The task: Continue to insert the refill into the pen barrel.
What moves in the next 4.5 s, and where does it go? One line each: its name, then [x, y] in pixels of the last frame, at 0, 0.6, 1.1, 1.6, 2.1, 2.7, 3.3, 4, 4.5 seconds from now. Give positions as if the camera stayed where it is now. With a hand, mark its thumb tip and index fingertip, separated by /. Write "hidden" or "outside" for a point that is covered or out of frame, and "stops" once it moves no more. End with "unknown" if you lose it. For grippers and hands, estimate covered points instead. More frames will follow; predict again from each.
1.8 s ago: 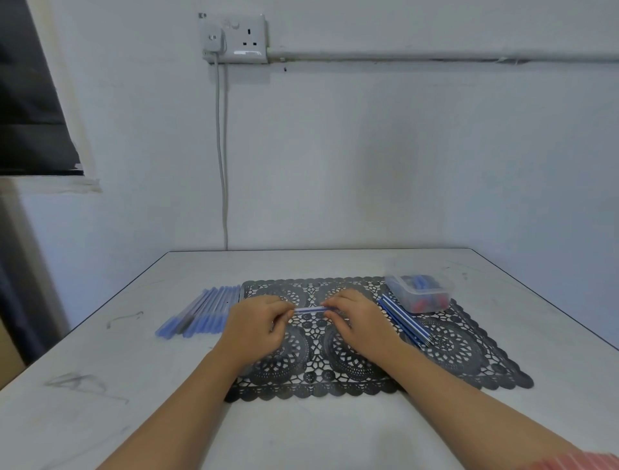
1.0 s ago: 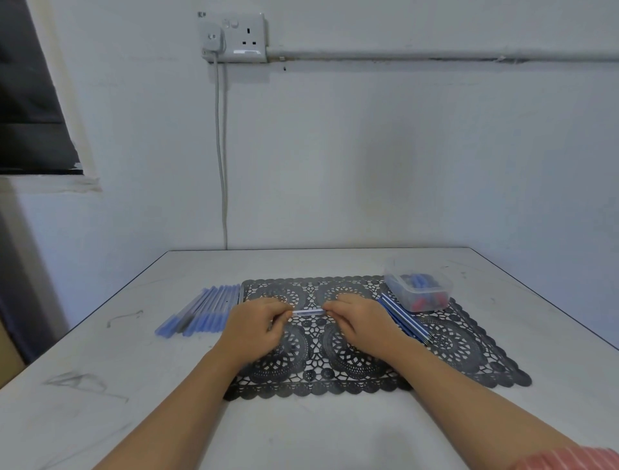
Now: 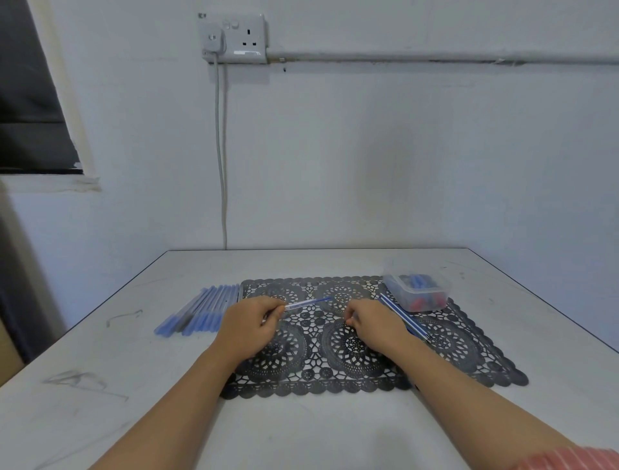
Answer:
blue pen refill: [317, 301] [318, 301] [318, 302] [320, 302] [307, 307] [326, 303] [386, 309] [397, 332] hidden
left hand: [282, 304]/[288, 299] [284, 305]/[290, 302] [284, 304]/[289, 299] [285, 304]/[290, 300] [289, 307]/[295, 307] stops
right hand: [348, 316]/[344, 317] [350, 314]/[335, 302] [355, 318]/[338, 315] [345, 308]/[335, 297] [327, 316]/[308, 298] [354, 321]/[337, 302] [388, 298]/[380, 306] [398, 317]/[389, 324] [405, 265]/[386, 267]

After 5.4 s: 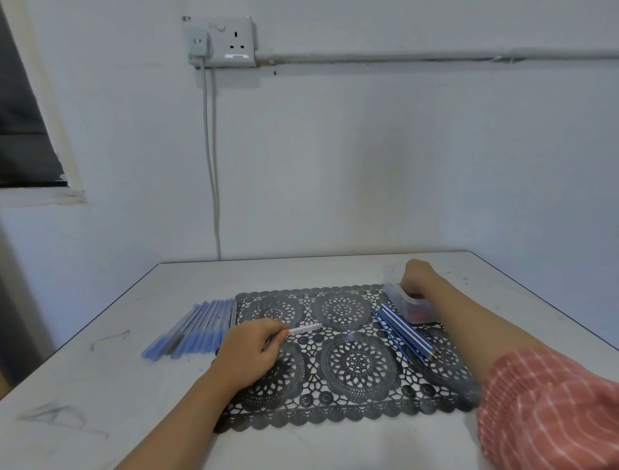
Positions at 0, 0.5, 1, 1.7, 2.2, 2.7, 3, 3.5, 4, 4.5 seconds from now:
thin white pen refill: hidden hidden [400, 274] [347, 300] [325, 317] [328, 324] [330, 325] [345, 324] [331, 328] hidden
right hand: [403, 283]/[407, 285] [404, 291]/[402, 288] [387, 269]/[383, 268] [352, 305]/[340, 290] [361, 336]/[320, 308] [357, 326]/[318, 308] [352, 324]/[321, 308] [339, 320]/[348, 313] [347, 333]/[328, 321] [355, 320]/[329, 305]

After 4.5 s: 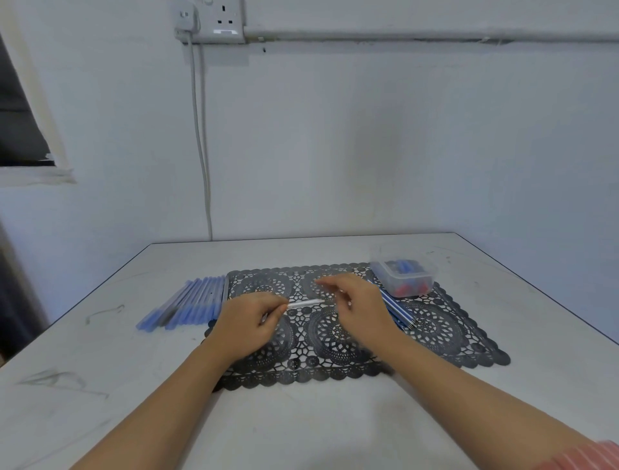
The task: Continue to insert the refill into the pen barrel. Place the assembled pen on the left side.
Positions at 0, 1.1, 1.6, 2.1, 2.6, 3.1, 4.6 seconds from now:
clear pen barrel with blue cap: [293, 305] [289, 304] [292, 306] [295, 306] [297, 306] [297, 303] [219, 259]
small translucent blue pen end plug: hidden [325, 296] [322, 300] [322, 298] [323, 298] [325, 294] [249, 235]
left hand: [286, 302]/[293, 304] [283, 303]/[289, 300] [286, 302]/[291, 307] [289, 307]/[297, 308] [292, 306]/[299, 306] [292, 305]/[299, 302] [208, 274]/[213, 257]
right hand: [340, 292]/[317, 277] [325, 297]/[325, 286] [323, 304]/[319, 292] [324, 297]/[320, 301] [325, 291]/[324, 306] [325, 287]/[323, 297] [300, 340]/[297, 305]

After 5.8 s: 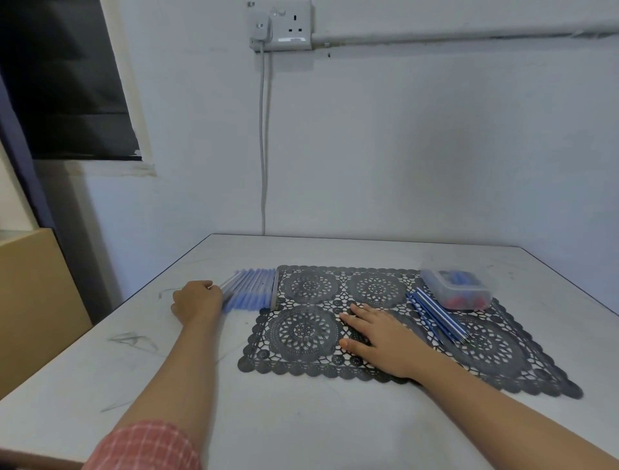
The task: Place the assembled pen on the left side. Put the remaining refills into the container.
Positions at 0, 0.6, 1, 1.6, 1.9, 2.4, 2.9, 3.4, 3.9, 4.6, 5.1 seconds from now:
clear pen barrel with blue cap: [221, 286] [213, 289] [208, 291] stops
bunch of blue refills: [438, 316] [438, 316] [438, 316] [438, 316] [446, 315] [446, 312] [437, 305] [442, 304] [438, 272] [433, 224] [456, 241]
bunch of blue and white refills: [443, 313] [443, 313] [443, 313] [448, 311] [453, 316] [455, 314] [446, 303] [445, 295] [451, 293] [484, 233] [473, 247]
left hand: [208, 290]/[209, 285] [245, 285]/[245, 271] [346, 296]/[351, 296] [434, 303]/[417, 298] [432, 311]/[411, 294] [427, 308]/[416, 297] [408, 303]/[406, 295] [416, 306]/[410, 299] [407, 301]/[405, 306] [415, 218]/[424, 213] [439, 238]/[445, 236]
right hand: [344, 341]/[338, 308] [392, 290]/[388, 291] [446, 301]/[454, 302] [447, 312]/[461, 278] [447, 314]/[455, 285] [454, 305]/[466, 271] [452, 313]/[453, 306] [455, 308]/[456, 302] [457, 305]/[452, 308] [483, 249]/[469, 241] [465, 258]/[458, 256]

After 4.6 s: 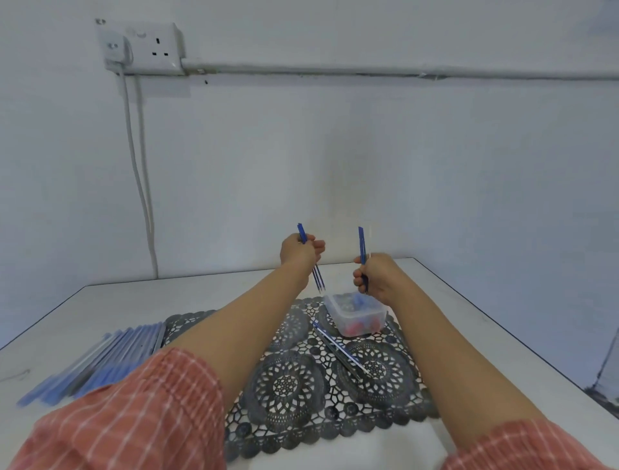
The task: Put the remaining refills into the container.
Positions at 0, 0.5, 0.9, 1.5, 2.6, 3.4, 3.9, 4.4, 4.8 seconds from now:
bunch of blue refills: [311, 258] [336, 273] [343, 295] [343, 294] stops
bunch of blue and white refills: [364, 259] [360, 271] [354, 277] [351, 294] stops
bunch of blue and black refills: [340, 350] [340, 350] [340, 350] [340, 350] [350, 356] [306, 335] [311, 329] [304, 320] [329, 248]
left hand: [307, 246]/[314, 241] [335, 262]/[340, 260] [334, 275]/[334, 270] [331, 291]/[334, 291] [269, 318]/[250, 305] stops
right hand: [371, 271]/[357, 264] [360, 279]/[354, 278] [349, 297]/[348, 291] [353, 294]/[348, 290] [329, 322]/[326, 323] [319, 354]/[330, 313] [318, 353]/[323, 328] [311, 342]/[311, 330] [328, 254]/[319, 242]

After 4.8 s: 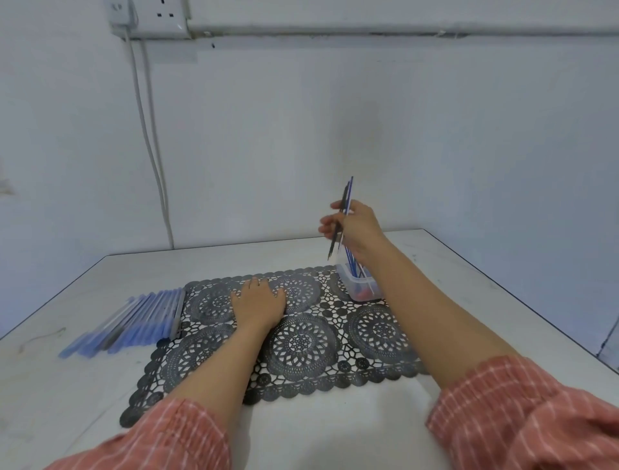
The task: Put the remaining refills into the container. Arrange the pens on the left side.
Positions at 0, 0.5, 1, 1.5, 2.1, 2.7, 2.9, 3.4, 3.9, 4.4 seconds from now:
clear pen barrel with blue cap: [98, 329] [98, 329] [98, 329] [98, 329] [101, 329] [104, 311] [127, 288] [245, 296] [264, 304] [267, 313]
bunch of blue and black refills: [341, 216] [363, 246] [366, 264] [358, 258] stops
clear pen with grey cap: [178, 314] [178, 314] [178, 314] [178, 314] [174, 309] [177, 301] [201, 282] [275, 288] [276, 310] [275, 310]
left hand: [280, 285]/[263, 275] [281, 285]/[263, 275] [279, 286]/[267, 282] [225, 264]/[235, 264] [85, 326]/[78, 316] [75, 320]/[77, 315] [114, 303]/[106, 304] [250, 299]/[238, 302] [262, 305]/[260, 309] [238, 296]/[244, 299]
right hand: [340, 222]/[331, 210] [362, 243]/[350, 245] [368, 245]/[362, 245] [280, 271]/[262, 267] [180, 312]/[179, 311] [180, 305]/[179, 308] [200, 291]/[201, 287] [278, 299]/[275, 292] [277, 308]/[275, 306] [268, 301]/[262, 294]

